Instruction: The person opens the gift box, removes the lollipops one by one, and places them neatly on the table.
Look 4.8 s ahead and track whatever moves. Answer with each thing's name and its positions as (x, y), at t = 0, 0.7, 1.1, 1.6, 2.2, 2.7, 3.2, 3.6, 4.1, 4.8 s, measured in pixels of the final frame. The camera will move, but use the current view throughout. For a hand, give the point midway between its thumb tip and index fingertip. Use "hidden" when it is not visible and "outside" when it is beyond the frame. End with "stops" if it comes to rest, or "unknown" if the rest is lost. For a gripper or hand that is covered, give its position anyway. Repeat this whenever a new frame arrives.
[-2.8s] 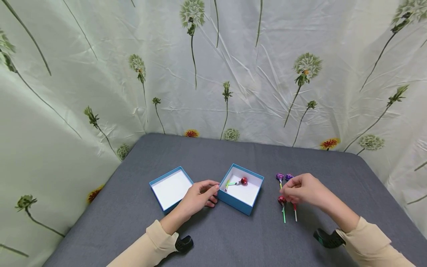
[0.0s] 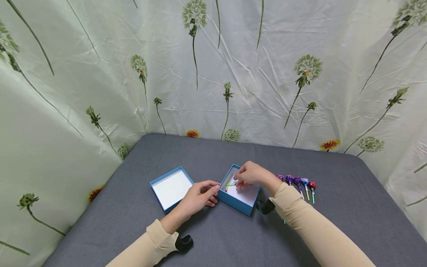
right hand: (233, 180) (233, 185) (234, 189) (232, 186) (237, 192) (237, 183) (237, 185) (238, 190) stops

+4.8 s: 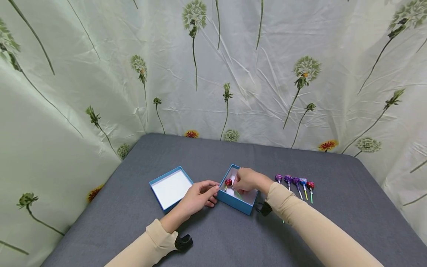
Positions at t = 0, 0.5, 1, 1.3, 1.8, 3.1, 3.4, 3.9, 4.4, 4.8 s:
red lollipop with green stick: (232, 186) (231, 186) (232, 185) (232, 186) (233, 184) (251, 174) (260, 174) (275, 178) (295, 187) (304, 195)
right hand: (235, 190) (234, 190) (232, 193) (234, 191) (235, 189) (251, 179) (260, 179) (275, 184) (295, 193) (303, 201)

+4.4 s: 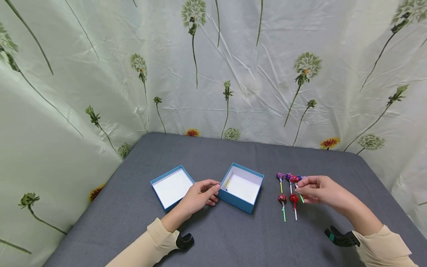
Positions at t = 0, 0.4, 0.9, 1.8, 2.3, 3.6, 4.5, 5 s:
red lollipop with green stick: (297, 185) (306, 193) (307, 201) (305, 203) (304, 207) stops
right hand: (297, 191) (305, 199) (306, 208) (305, 211) (308, 209) (251, 172) (229, 188) (230, 189)

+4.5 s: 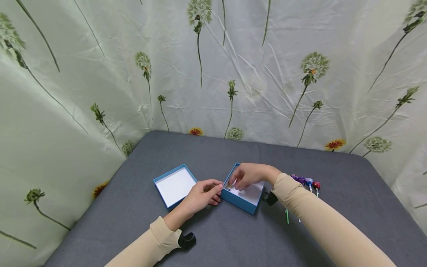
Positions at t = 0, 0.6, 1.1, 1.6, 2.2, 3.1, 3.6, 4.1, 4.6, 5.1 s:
red lollipop with yellow stick: (230, 188) (230, 188) (236, 192) (236, 193) (238, 192) (239, 188) (243, 182) (261, 176) (302, 189) (321, 210)
right hand: (232, 189) (232, 190) (239, 192) (243, 194) (244, 193) (242, 192) (247, 187) (263, 182) (304, 194) (320, 216)

